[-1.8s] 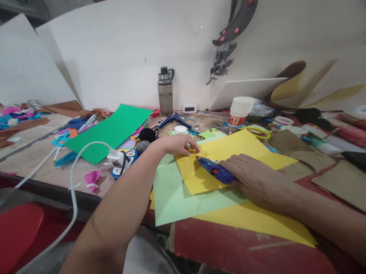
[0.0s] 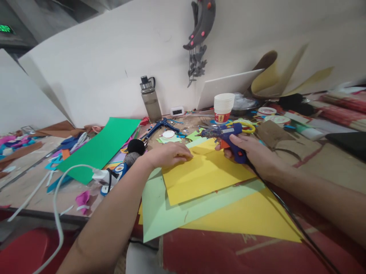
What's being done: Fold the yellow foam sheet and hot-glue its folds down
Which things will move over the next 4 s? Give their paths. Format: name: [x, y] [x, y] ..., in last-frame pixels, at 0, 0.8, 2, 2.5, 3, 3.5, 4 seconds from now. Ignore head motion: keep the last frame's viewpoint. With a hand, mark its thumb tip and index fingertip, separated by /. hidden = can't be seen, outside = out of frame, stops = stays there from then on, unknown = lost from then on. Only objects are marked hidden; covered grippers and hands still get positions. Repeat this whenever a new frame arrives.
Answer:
folded yellow foam sheet: [206, 169] [207, 172] [207, 177] [209, 174] [210, 164] [208, 163] [207, 172]
blue hot glue gun: [232, 137] [231, 137] [232, 137] [234, 137] [239, 132] [238, 129] [244, 126]
left hand: [187, 159]/[194, 161] [182, 162]/[188, 162] [180, 168]/[185, 168] [170, 177]/[166, 165] [177, 156]/[173, 153] [179, 155]/[178, 154] [174, 163]/[174, 161]
right hand: [226, 135]/[220, 147] [227, 134]/[220, 145] [230, 135]/[221, 147] [229, 134]/[222, 145] [235, 128]/[225, 140] [235, 123]/[227, 133] [237, 121]/[239, 129]

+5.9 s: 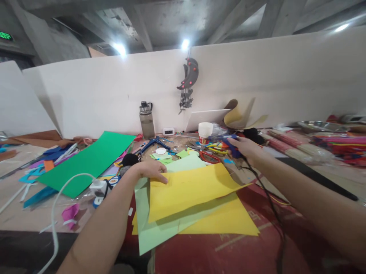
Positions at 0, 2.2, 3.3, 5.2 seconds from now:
folded yellow foam sheet: [193, 189] [193, 187] [198, 191] [198, 175]
blue hot glue gun: [232, 145] [261, 173] [261, 173] hidden
left hand: [167, 183]/[162, 179] [168, 176]/[164, 178] [156, 189]/[155, 180] [170, 161]/[168, 160]

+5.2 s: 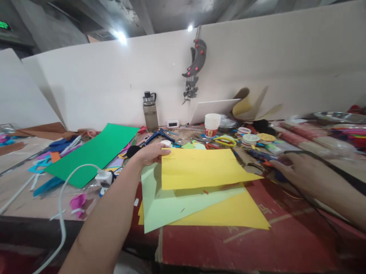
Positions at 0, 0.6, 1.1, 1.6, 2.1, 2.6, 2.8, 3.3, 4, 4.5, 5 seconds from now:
blue hot glue gun: hidden hidden [274, 143] [221, 154] [198, 170] [187, 177] [184, 179] [187, 179] [181, 180] [190, 179] [205, 180]

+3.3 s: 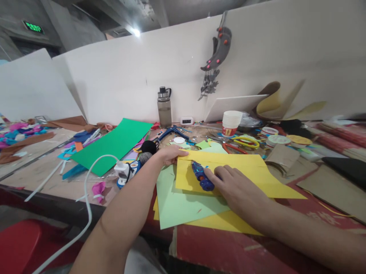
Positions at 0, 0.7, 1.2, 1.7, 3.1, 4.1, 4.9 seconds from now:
folded yellow foam sheet: [229, 169] [229, 169] [225, 169] [222, 171] [221, 171] stops
blue hot glue gun: [203, 177] [197, 177] [206, 177] [221, 179] [217, 178] [233, 179] [297, 172]
left hand: [193, 155]/[190, 154] [189, 152]/[189, 153] [188, 151]/[187, 151] [189, 152]/[186, 153] [195, 160]/[197, 160] [204, 160]/[206, 160] [205, 163]/[204, 163]
right hand: [221, 182]/[204, 172] [214, 183]/[198, 172] [225, 183]/[207, 172] [247, 187]/[224, 176] [241, 185]/[219, 173] [254, 186]/[231, 172] [309, 179]/[297, 165]

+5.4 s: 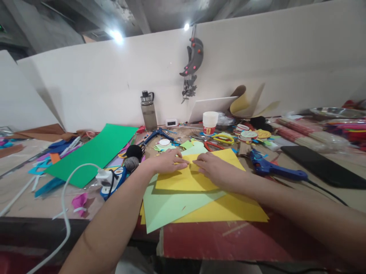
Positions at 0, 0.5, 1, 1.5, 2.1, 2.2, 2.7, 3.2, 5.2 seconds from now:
right hand: [198, 169]/[194, 168] [191, 164]/[186, 162] [191, 160]/[181, 148] [180, 165]/[173, 145] [172, 173]/[164, 154] [172, 173]/[164, 154] [170, 174]/[163, 155] [169, 176]/[165, 155] [186, 174]/[181, 159]

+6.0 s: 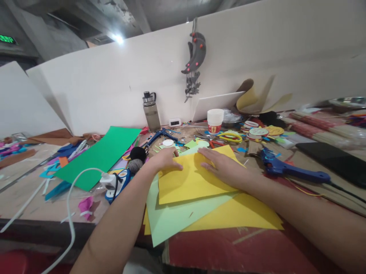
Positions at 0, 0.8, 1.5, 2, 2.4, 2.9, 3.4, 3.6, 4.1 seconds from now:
folded yellow foam sheet: [198, 177] [199, 155] [194, 149] [196, 143] [191, 142] [200, 151] [203, 163] [204, 158] [190, 164]
left hand: [182, 168]/[178, 159] [182, 157]/[180, 155] [183, 143]/[184, 145] [180, 141]/[180, 140] [166, 134]/[167, 135] [166, 140]/[164, 147] [180, 151]/[185, 143] [179, 143]/[180, 143] [176, 161]/[173, 157]

